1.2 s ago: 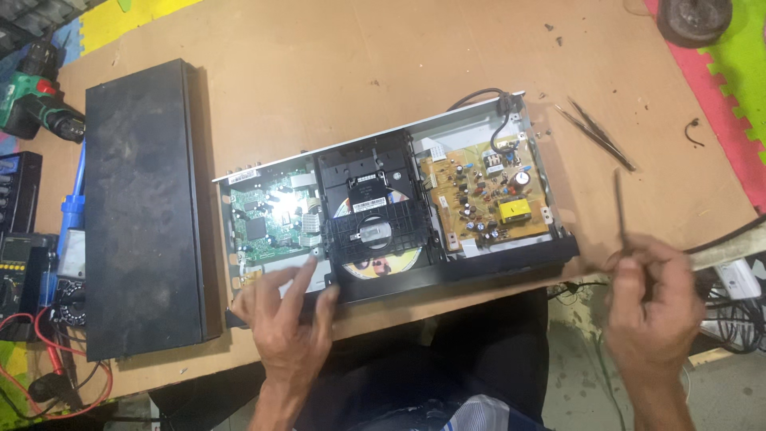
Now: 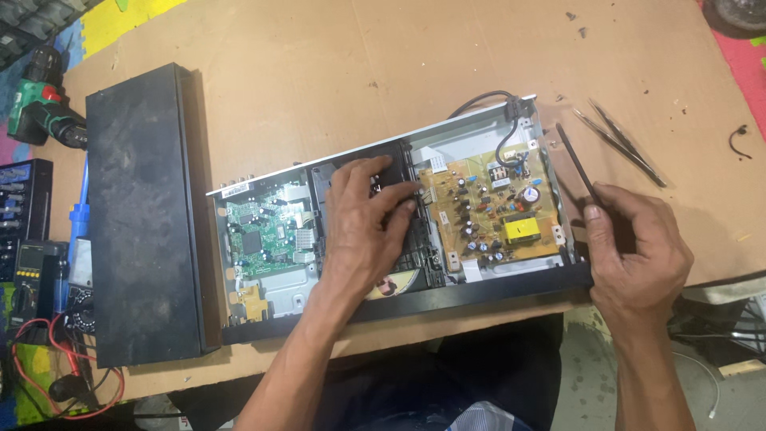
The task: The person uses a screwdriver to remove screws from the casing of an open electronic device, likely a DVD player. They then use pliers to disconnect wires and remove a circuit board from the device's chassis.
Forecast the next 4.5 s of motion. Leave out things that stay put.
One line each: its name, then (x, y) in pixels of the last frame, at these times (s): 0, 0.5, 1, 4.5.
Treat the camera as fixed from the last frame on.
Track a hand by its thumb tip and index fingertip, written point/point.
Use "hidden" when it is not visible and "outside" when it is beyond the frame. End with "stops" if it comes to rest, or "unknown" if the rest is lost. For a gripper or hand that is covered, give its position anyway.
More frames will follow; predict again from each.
thin black screwdriver: (577, 165) (574, 165) (561, 178) (581, 170)
green cordless drill: (40, 103) (40, 103) (40, 103) (48, 87)
left hand: (410, 204)/(413, 185) (427, 212)/(429, 195) (412, 264)/(431, 227) (98, 110)/(85, 121)
right hand: (595, 208)/(602, 188) (592, 204)/(600, 188) (588, 202)/(601, 184) outside

